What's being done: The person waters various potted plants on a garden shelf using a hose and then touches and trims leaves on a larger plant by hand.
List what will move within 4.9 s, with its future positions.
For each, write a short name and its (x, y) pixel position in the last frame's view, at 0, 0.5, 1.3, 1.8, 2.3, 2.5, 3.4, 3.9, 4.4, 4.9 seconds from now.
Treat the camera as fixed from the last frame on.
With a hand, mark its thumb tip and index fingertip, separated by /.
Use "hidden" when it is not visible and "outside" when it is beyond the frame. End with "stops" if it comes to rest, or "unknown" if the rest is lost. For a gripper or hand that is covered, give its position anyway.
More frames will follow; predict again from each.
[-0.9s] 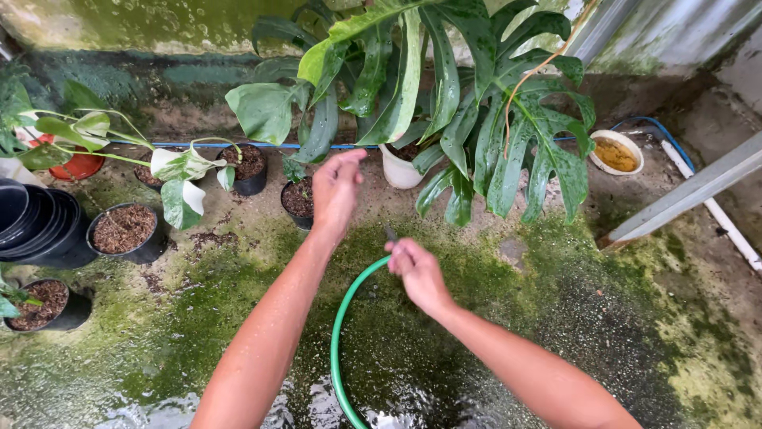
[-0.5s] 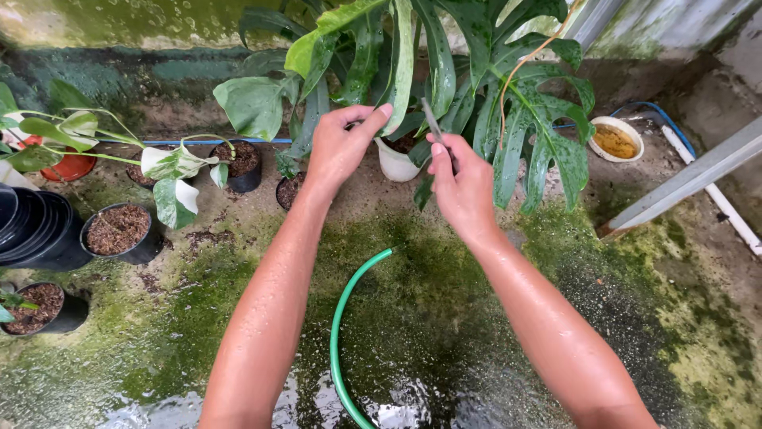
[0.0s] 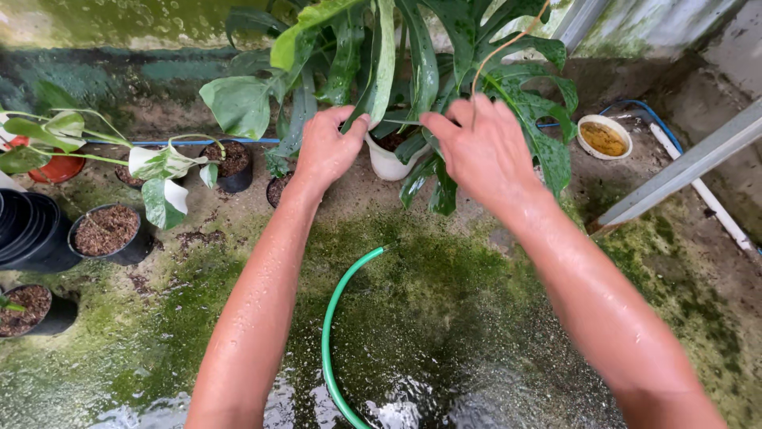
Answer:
black-handled knife: (417, 124) (393, 112) (393, 112) (394, 117) (423, 153) (398, 133) (394, 126) (393, 128) (391, 143) (391, 150)
left hand: (366, 117)/(366, 116) (363, 124)/(365, 123) (361, 123)/(365, 122) (360, 124)/(365, 121) (361, 121)/(367, 118) (355, 119)/(361, 129) (359, 122)/(363, 133) (358, 121)/(364, 127) (362, 122)/(367, 127) (367, 119)/(369, 131)
right hand: (444, 133)/(425, 118) (426, 117)/(402, 105) (419, 118)/(395, 103) (426, 128)/(402, 110) (422, 140)/(416, 138) (396, 126)/(390, 124) (394, 119)/(386, 119) (393, 122)/(387, 121) (390, 133)/(383, 134) (389, 130)/(384, 132)

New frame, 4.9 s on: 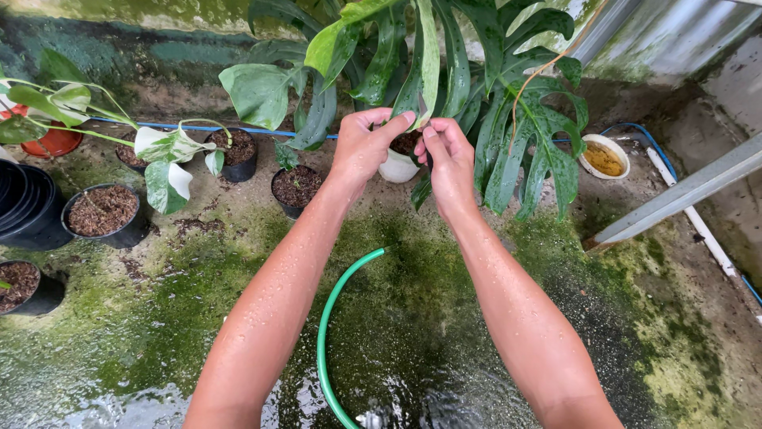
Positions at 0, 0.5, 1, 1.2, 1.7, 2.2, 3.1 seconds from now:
black-handled knife: (427, 149) (423, 152) (414, 166) (422, 189) (443, 172) (383, 235) (407, 260)
green garden hose: (321, 330) (321, 330) (321, 330) (321, 330) (321, 330) (321, 330) (404, 323)
variegated monstera leaf: (424, 55) (428, 53) (427, 52) (426, 49) (433, 50) (440, 62) (440, 62)
left hand: (410, 116)/(409, 128) (411, 112)/(413, 124) (409, 109)/(409, 125) (404, 107)/(409, 125) (399, 107)/(407, 134) (342, 164)/(349, 194) (374, 175)/(374, 202)
right hand: (428, 129)/(422, 130) (424, 140)/(414, 142) (415, 160)/(406, 162) (424, 158)/(411, 162) (412, 163)/(411, 165) (367, 239)/(376, 235) (385, 265)/(367, 250)

